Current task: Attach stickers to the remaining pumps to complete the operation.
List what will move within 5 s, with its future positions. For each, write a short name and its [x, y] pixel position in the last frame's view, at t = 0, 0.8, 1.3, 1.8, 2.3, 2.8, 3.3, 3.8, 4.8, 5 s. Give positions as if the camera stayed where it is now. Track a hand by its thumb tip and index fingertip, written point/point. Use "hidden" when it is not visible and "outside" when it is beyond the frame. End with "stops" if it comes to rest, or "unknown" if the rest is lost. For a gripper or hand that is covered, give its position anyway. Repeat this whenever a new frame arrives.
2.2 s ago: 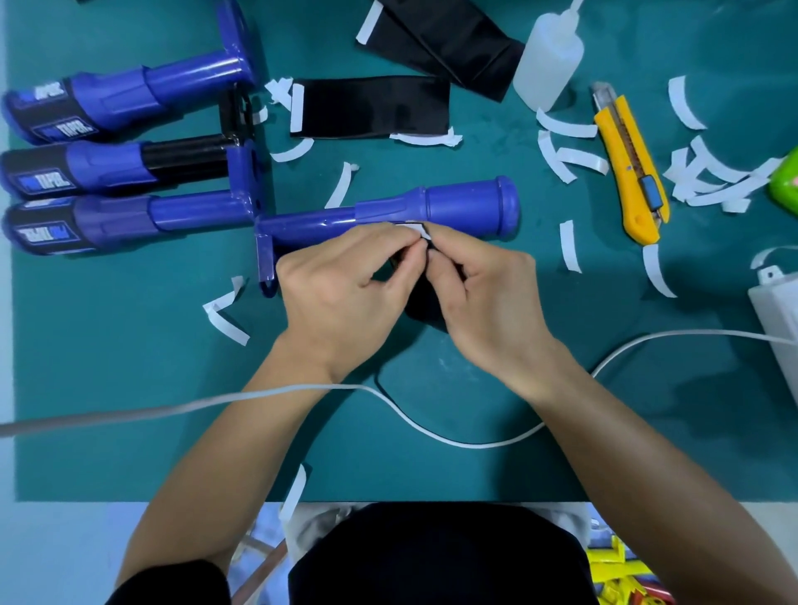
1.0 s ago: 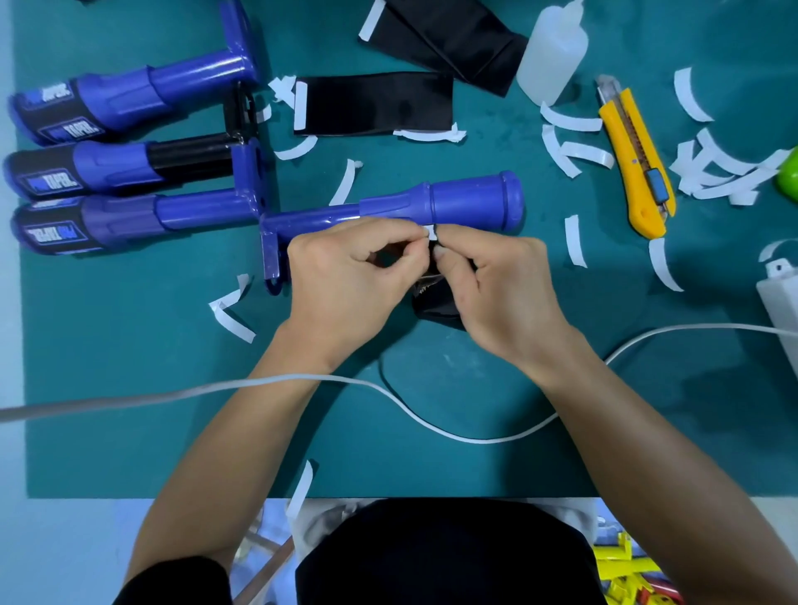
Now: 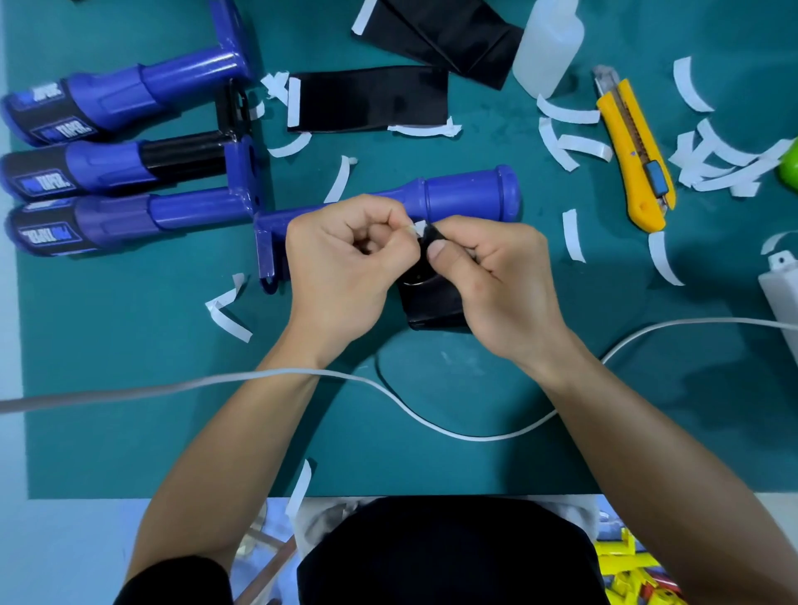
black sticker sheet: [430, 284] [436, 284] [446, 291] [429, 302] [388, 53] [386, 41] stops
black sticker sheet: [369, 100] [369, 100] [369, 100] [369, 100] [369, 100] [327, 113] [445, 265] [440, 311] stops
left hand: [401, 234]/[414, 233] [401, 231]/[411, 229] [413, 235]/[433, 213] [410, 225]/[416, 216] [284, 160]/[297, 135] [270, 152]/[282, 126] [370, 186]/[348, 125] [417, 217]/[413, 225] [398, 228]/[403, 243] [398, 238]/[407, 239]
right hand: [438, 245]/[473, 276] [448, 234]/[416, 234] [446, 241]/[484, 273] [421, 278]/[448, 290] [370, 12]/[389, 5] [337, 85]/[328, 76] [437, 219]/[450, 237] [435, 246]/[434, 252] [430, 251]/[421, 259] [429, 248]/[422, 252]

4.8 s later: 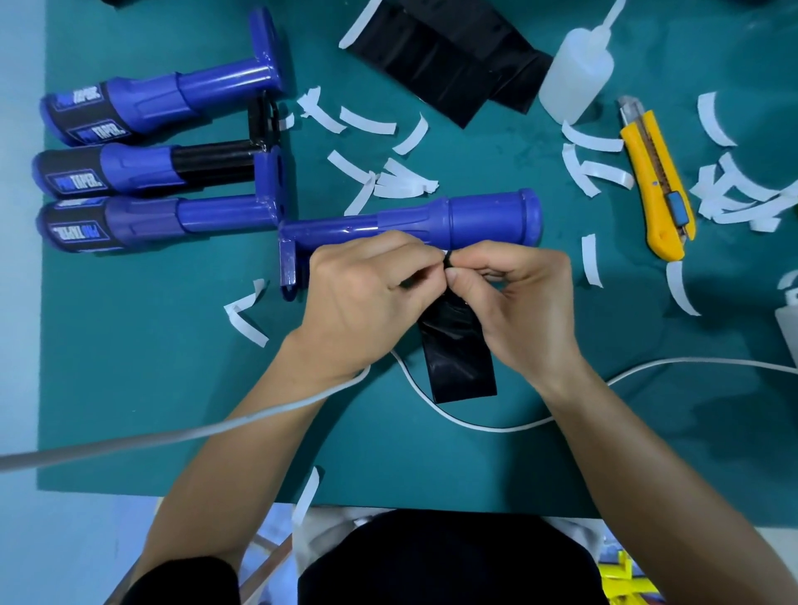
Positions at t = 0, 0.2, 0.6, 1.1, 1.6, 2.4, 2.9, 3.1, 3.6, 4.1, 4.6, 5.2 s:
black sticker sheet: [454, 334] [454, 334] [457, 331] [455, 331] [464, 326] [472, 328] [472, 330] [470, 327] [469, 335] [472, 330] stops
left hand: [421, 246]/[425, 260] [420, 255]/[429, 257] [429, 255]/[437, 248] [423, 257]/[435, 255] [439, 248]/[443, 235] [447, 254]/[457, 243] [441, 255]/[457, 242] [441, 251]/[457, 239] [437, 266]/[451, 252] [441, 259]/[458, 245] [435, 257]/[453, 240] [428, 274]/[439, 269]
right hand: [451, 269]/[442, 278] [450, 267]/[443, 270] [455, 267]/[445, 271] [455, 266]/[446, 264] [464, 262]/[451, 259] [466, 264]/[451, 266] [463, 267]/[450, 267] [464, 265]/[451, 258] [464, 272]/[452, 280] [462, 265]/[453, 260] stops

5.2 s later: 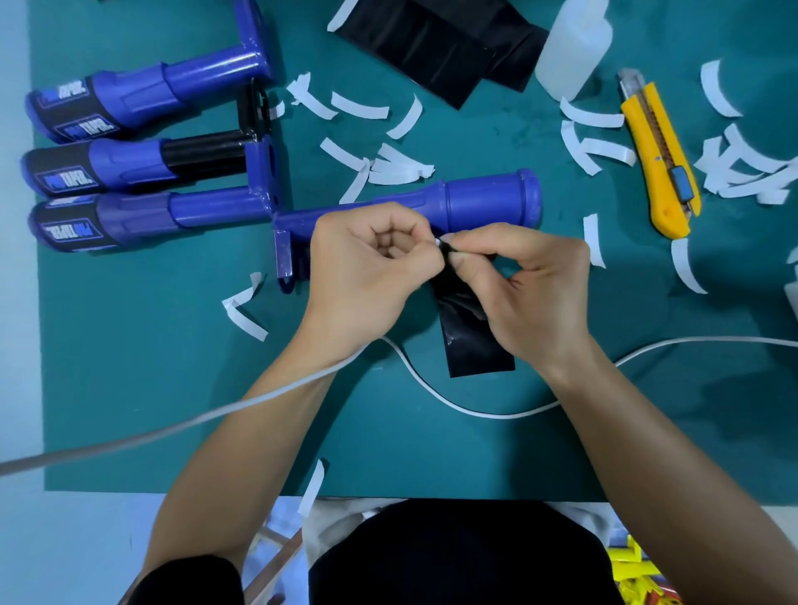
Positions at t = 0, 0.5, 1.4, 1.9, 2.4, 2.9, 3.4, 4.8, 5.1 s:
black sticker sheet: [469, 312] [467, 305] [472, 291] [451, 298] [458, 308] [463, 312] [459, 311] [466, 290] [461, 277]
left hand: [425, 259]/[437, 252] [427, 255]/[439, 246] [438, 244]/[451, 232] [440, 245]/[451, 239] [435, 251]/[447, 234] [439, 252]/[446, 234] [439, 252]/[448, 230] [431, 241]/[443, 236] [428, 215]/[438, 211]
right hand: [459, 248]/[446, 241] [457, 247]/[451, 248] [502, 205]/[487, 202] [470, 224]/[459, 233] [459, 240]/[451, 239] [462, 241]/[455, 239] [459, 244]/[450, 235] [475, 223]/[489, 193] [445, 213]/[445, 214]

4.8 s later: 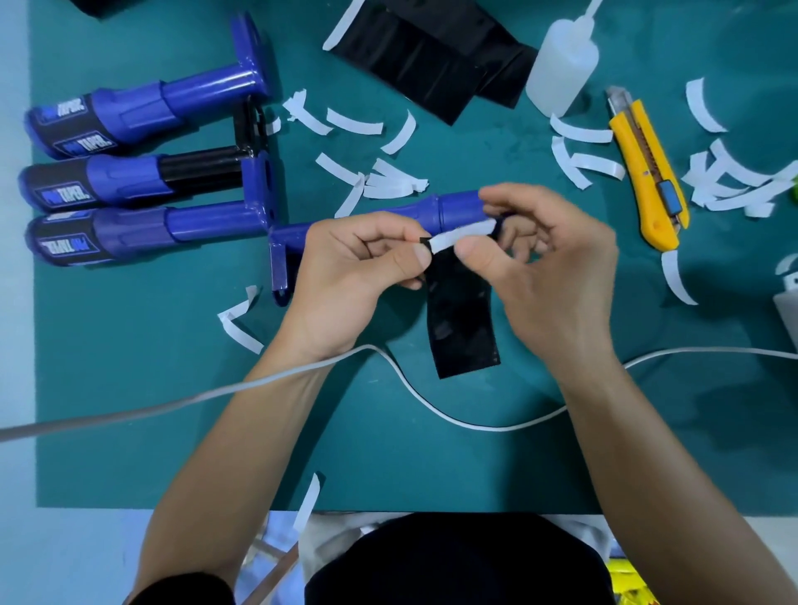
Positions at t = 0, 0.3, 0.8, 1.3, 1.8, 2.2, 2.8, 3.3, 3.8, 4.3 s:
black sticker sheet: [460, 302] [455, 290] [408, 124] stops
black sticker sheet with ProTaper logos: hidden hidden outside outside [453, 286] [446, 306] [445, 310] [446, 312] [452, 310] [453, 311]
white backing paper strip: hidden hidden hidden hidden [458, 214] [458, 233] [433, 222] [430, 226] [430, 229] [436, 237]
left hand: [425, 255]/[436, 250] [422, 229]/[431, 226] [300, 122]/[301, 83] [341, 119]/[309, 54] [441, 242]/[445, 216] [437, 231]/[436, 226] [430, 233]/[432, 233] [420, 244]/[430, 248] [422, 249]/[435, 247] [422, 249]/[438, 239]
right hand: [467, 237]/[481, 207] [438, 227]/[437, 229] outside outside [470, 234]/[453, 227] [459, 252]/[444, 250] [460, 245]/[462, 264] [455, 251]/[446, 258] [456, 252]/[449, 261] [451, 254]/[443, 257]

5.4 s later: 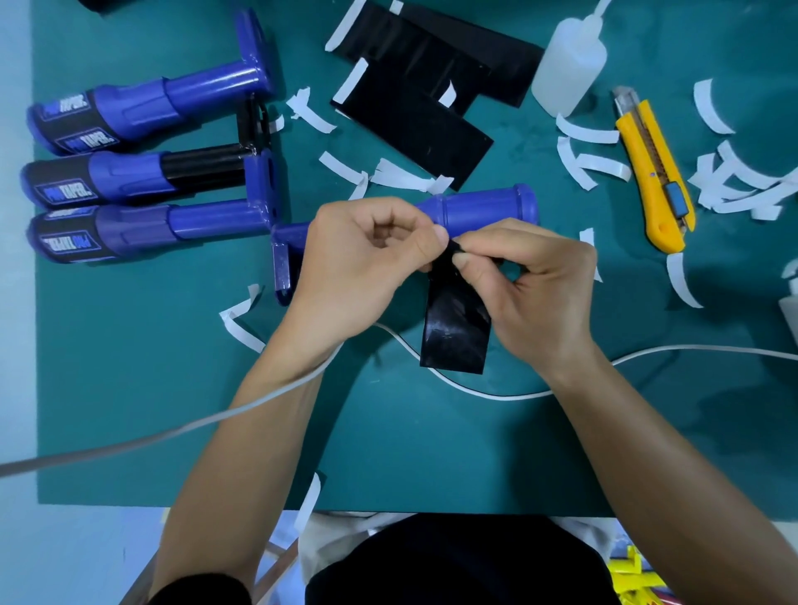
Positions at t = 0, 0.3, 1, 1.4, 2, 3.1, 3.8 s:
black sticker sheet with ProTaper logos: [456, 307] [455, 302] [512, 330] stops
blue plastic pump: [426, 208] [426, 208] [426, 208] [418, 219] [420, 231] [416, 205] [418, 202]
translucent glue bottle: [570, 66] [570, 66] [570, 66] [589, 58] [623, 150] [659, 154] [590, 195]
white backing paper strip: [441, 233] [434, 235] [359, 195] [316, 171] stops
left hand: [443, 229]/[440, 241] [430, 229]/[429, 243] [361, 187]/[340, 204] [448, 235]/[443, 189] [444, 244]/[427, 193] [436, 230]/[420, 173] [437, 231]/[420, 173]
right hand: [464, 251]/[454, 258] [468, 246]/[464, 260] [620, 141]/[619, 164] [595, 96]/[591, 53] [610, 172]/[613, 122] [564, 160]/[578, 192] [530, 177]/[565, 169]

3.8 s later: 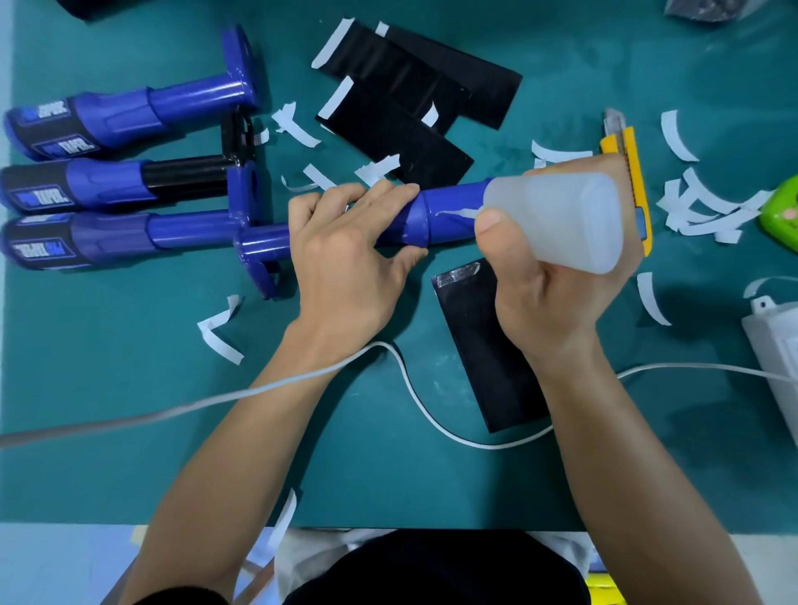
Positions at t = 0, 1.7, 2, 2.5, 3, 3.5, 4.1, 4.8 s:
black sticker sheet with ProTaper logos: [486, 346] [486, 346] [486, 346] [486, 346] [486, 346] [486, 346] [458, 289] [465, 254]
translucent glue bottle: [557, 220] [597, 220] [602, 193] [609, 155] [615, 124] [589, 149] [566, 172] [566, 172]
left hand: [418, 247]/[402, 190] [418, 247]/[400, 191] [418, 247]/[400, 191] [419, 248]/[400, 192] [420, 246]/[398, 185] [423, 241]/[398, 179] [422, 242]/[397, 181] [404, 238]/[396, 167]
right hand: [503, 199]/[535, 193] [532, 185]/[560, 194] unknown

